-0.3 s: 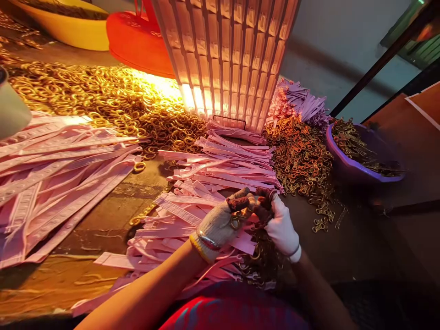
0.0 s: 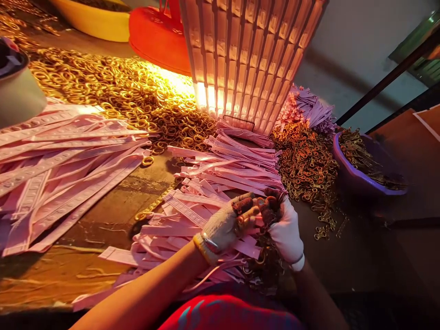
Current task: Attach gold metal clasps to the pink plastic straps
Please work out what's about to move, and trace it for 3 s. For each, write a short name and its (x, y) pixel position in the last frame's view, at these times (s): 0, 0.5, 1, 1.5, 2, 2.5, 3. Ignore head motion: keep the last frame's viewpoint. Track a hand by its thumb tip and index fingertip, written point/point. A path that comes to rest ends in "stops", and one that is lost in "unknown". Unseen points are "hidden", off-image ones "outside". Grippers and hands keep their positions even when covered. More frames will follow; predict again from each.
handful of gold rings: (241, 225) (239, 236) hidden hidden hidden hidden hidden
pink plastic strap: hidden hidden hidden (243, 177) (243, 186) (216, 221) (210, 278)
gold metal clasp: (268, 204) (260, 216) (276, 216) (285, 214) (287, 207) (271, 214) (261, 229)
left hand: (255, 204)/(255, 197) (268, 214)/(268, 216) (279, 205)/(279, 202) (282, 182)/(279, 178) (276, 185)/(270, 192) (275, 232)/(260, 237) (260, 240)/(253, 247)
right hand: (260, 207)/(261, 192) (267, 223)/(261, 218) (273, 228)/(270, 228) (283, 231)/(279, 212) (285, 224)/(277, 210) (280, 235)/(271, 223) (270, 245)/(264, 232)

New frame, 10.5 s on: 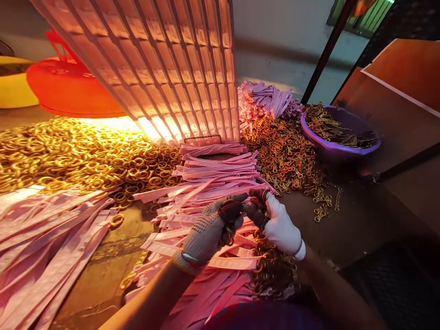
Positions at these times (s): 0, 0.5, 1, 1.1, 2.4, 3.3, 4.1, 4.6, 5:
handful of gold rings: (229, 233) (226, 246) (230, 245) (225, 238) (226, 231) (148, 272) hidden hidden hidden
gold metal ring: hidden (231, 252) (240, 259) (240, 259) (240, 259) (247, 267) hidden hidden hidden
left hand: (243, 202)/(247, 198) (250, 212)/(245, 225) (255, 215)/(247, 231) (251, 210)/(243, 229) (243, 200)/(239, 211) (150, 229)/(153, 233) unknown

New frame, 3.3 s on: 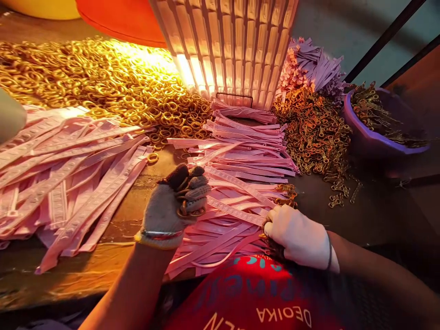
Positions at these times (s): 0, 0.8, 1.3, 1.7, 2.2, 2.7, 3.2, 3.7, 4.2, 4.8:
handful of gold rings: (187, 204) hidden hidden hidden hidden (246, 189) (216, 181) hidden hidden (258, 207)
pink plastic strap: hidden hidden hidden hidden hidden hidden hidden (243, 167) (248, 169) (234, 185)
gold metal clasp: hidden hidden hidden hidden hidden hidden hidden (304, 193) (298, 182) (274, 189)
right hand: (284, 238)/(276, 239) (274, 243)/(271, 250) (275, 245)/(275, 248) (278, 193)/(281, 198) (267, 188)/(266, 192) (296, 219)/(290, 216) (290, 208)/(285, 208) (298, 204)/(292, 204) (298, 199)/(291, 189) (282, 204)/(276, 197)

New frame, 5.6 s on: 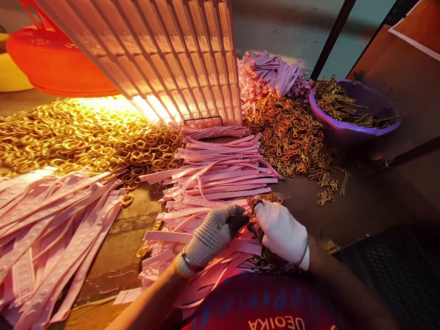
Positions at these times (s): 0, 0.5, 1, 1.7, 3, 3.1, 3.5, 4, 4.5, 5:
handful of gold rings: hidden hidden hidden hidden (237, 241) (239, 231) (238, 232) (236, 233) (234, 235) (233, 237)
pink plastic strap: (217, 268) (220, 271) (218, 283) (218, 283) hidden hidden hidden hidden hidden hidden
pink plastic strap: hidden hidden hidden hidden hidden hidden (228, 185) (231, 195) (220, 250) (223, 267)
gold metal clasp: hidden hidden (324, 197) (307, 200) (263, 215) (264, 210) (283, 194) (286, 190) (258, 209) (255, 209)
left hand: (249, 214)/(244, 226) (250, 220)/(248, 227) (148, 243)/(154, 243) (177, 246)/(179, 259) (263, 212)/(252, 224) (262, 201)/(254, 213) (269, 183)/(271, 182) (270, 182)/(266, 187) (259, 204)/(246, 220) (255, 211)/(244, 225)
right hand: (265, 218)/(256, 215) (254, 223)/(253, 222) (331, 211)/(320, 204) (304, 208)/(300, 200) (258, 232)/(264, 233) (260, 222)/(263, 224) (286, 197)/(280, 188) (289, 210)/(280, 197) (263, 206)/(264, 213) (262, 207)/(262, 214)

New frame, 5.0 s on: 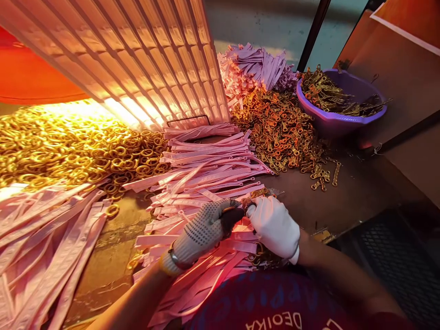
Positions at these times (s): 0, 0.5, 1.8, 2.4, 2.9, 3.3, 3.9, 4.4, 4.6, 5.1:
handful of gold rings: (225, 239) (224, 241) (213, 242) (220, 242) (229, 245) (237, 247) hidden hidden hidden (218, 214)
pink plastic strap: hidden hidden hidden hidden hidden hidden hidden (213, 183) (215, 183) (208, 208)
gold metal clasp: hidden hidden hidden (317, 182) (247, 201) (259, 205) (253, 206) (269, 190) (270, 193) (258, 196)
left hand: (246, 210)/(237, 225) (246, 214)/(240, 228) (239, 211)/(242, 213) (241, 210)/(252, 208) unknown
right hand: (254, 205)/(255, 212) (263, 217)/(253, 211) (288, 199)/(287, 196) (318, 183)/(315, 178) (262, 217)/(241, 207) (254, 208)/(256, 187) (261, 224)/(255, 216) (266, 195)/(265, 201) (272, 201)/(265, 197) (268, 219)/(254, 207)

